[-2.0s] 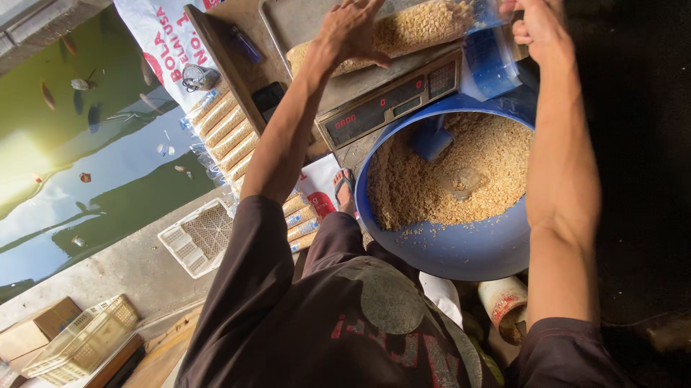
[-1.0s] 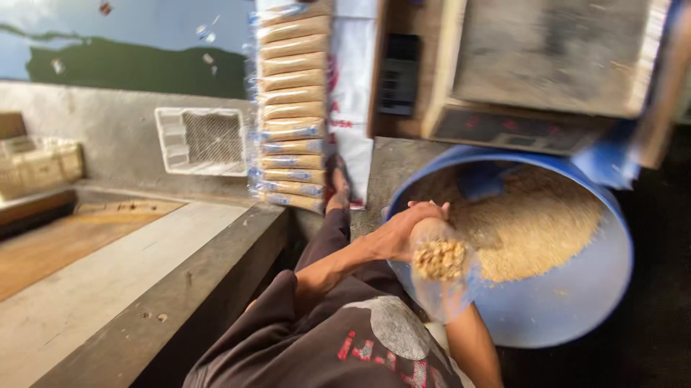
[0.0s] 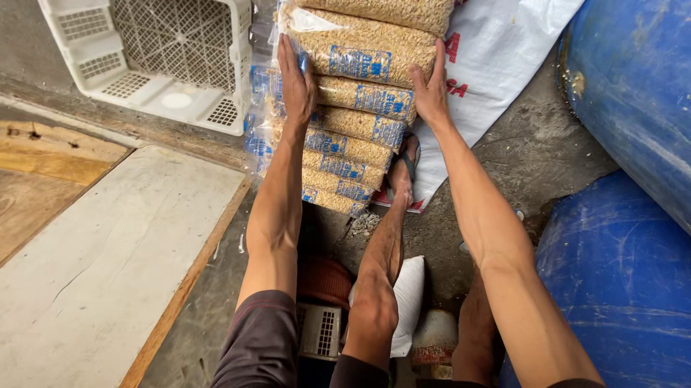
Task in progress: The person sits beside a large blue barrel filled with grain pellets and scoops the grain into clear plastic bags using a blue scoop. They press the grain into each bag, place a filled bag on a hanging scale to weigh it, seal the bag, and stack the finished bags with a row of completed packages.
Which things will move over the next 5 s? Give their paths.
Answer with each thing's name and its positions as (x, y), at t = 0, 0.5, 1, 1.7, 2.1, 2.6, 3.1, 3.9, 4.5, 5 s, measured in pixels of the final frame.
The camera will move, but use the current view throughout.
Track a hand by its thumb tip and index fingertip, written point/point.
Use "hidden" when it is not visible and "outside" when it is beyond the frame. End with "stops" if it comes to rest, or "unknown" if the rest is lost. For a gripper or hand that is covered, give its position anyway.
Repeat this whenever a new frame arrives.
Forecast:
clear plastic bag of grain: (358, 52) (365, 57) (377, 105) stops
clear plastic bag of grain: hidden hidden hidden outside outside outside outside outside (640, 352) (635, 370)
clear plastic funnel: (625, 371) (625, 371) (625, 371) (625, 371) (625, 371) (625, 371) (577, 322) outside outside outside
left hand: (304, 11)/outside (359, 59)/(307, 20) (570, 371)/(611, 369) outside outside outside outside outside (589, 379)/(603, 381) (587, 386)/outside
right hand: (390, 11)/outside (452, 122)/(452, 109) outside outside outside outside (574, 317)/(583, 312) outside outside/(634, 320) outside/(685, 274)

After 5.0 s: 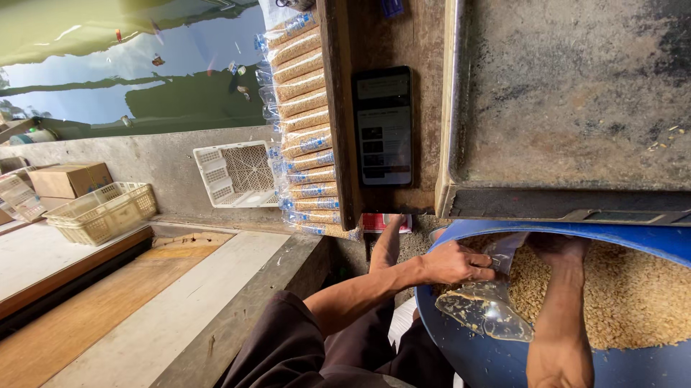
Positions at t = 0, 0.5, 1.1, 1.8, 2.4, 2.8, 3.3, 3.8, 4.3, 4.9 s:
clear plastic bag of grain: (505, 250) (517, 253) (516, 250) (491, 224) (525, 232) (543, 217) (540, 242) (531, 273) (522, 262) (532, 257)
blue plastic scoop: hidden hidden (557, 245) (640, 278) (530, 293) (601, 348) (620, 371) outside outside outside
clear plastic funnel: (486, 308) (487, 307) (489, 304) (468, 288) (503, 301) (543, 300) (554, 337) (547, 359) (536, 338) (551, 340)
left hand: (480, 275)/(505, 275) (489, 275)/(523, 287) (479, 270)/(507, 279) (441, 256)/(441, 255) (480, 247)/(489, 238) (514, 257)/(513, 253) (536, 282)/(544, 275) (526, 308)/(537, 298) (511, 303)/(520, 293) (517, 295)/(527, 288)
right hand: (582, 197)/(551, 184) (615, 166)/(589, 152) (536, 224)/(520, 217) (631, 258)/(648, 266) (495, 285)/(494, 309) (540, 337)/(542, 316) (545, 353)/(566, 351) (541, 380)/(555, 374) (537, 373)/(546, 363) (529, 379)/(564, 380)

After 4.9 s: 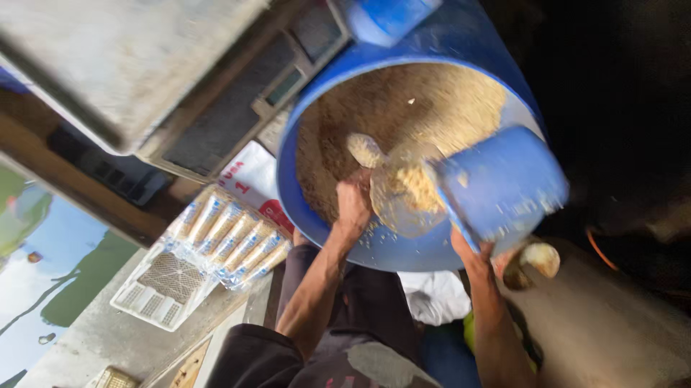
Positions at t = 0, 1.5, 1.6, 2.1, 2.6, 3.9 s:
clear plastic bag of grain: (365, 151) (366, 155) (362, 151) (362, 148) (401, 163) (397, 27)
blue plastic scoop: (499, 189) (464, 183) (474, 186) (464, 163) (407, 133) (407, 133)
clear plastic funnel: (408, 191) (393, 198) (394, 195) (430, 176) hidden (407, 182)
left hand: (380, 183)/(381, 173) (384, 177)/(385, 167) (383, 181)/(386, 168) (374, 170)/(381, 162) (378, 184)/(380, 170) (312, 140)/(278, 82)
right hand: (449, 229)/(464, 209) (446, 212)/(456, 192) (448, 215)/(459, 194) (464, 223)/(486, 192) (409, 180)/(414, 181) outside

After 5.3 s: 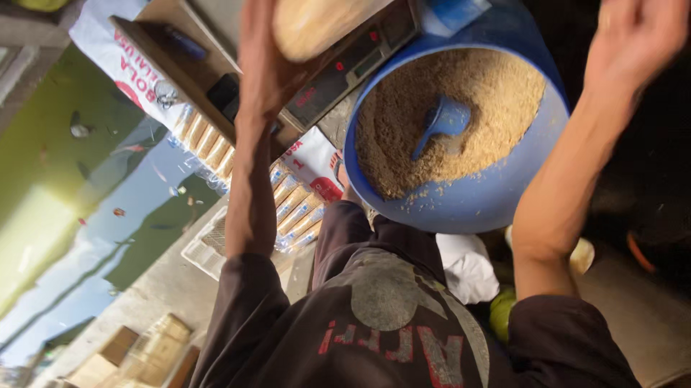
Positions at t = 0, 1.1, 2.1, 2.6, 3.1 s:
clear plastic bag of grain: (322, 22) (416, 148) (436, 144) (436, 141) (405, 213)
left hand: (331, 63)/(299, 12) (401, 148)/(401, 118) (411, 143)/(416, 113) (455, 160)/(435, 125) (425, 214)/(412, 177)

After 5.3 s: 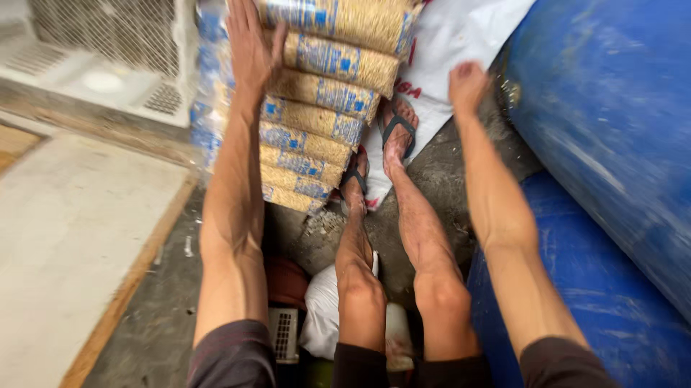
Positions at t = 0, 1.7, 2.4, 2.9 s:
right hand: (450, 44)/(457, 46) outside/(539, 371) outside outside

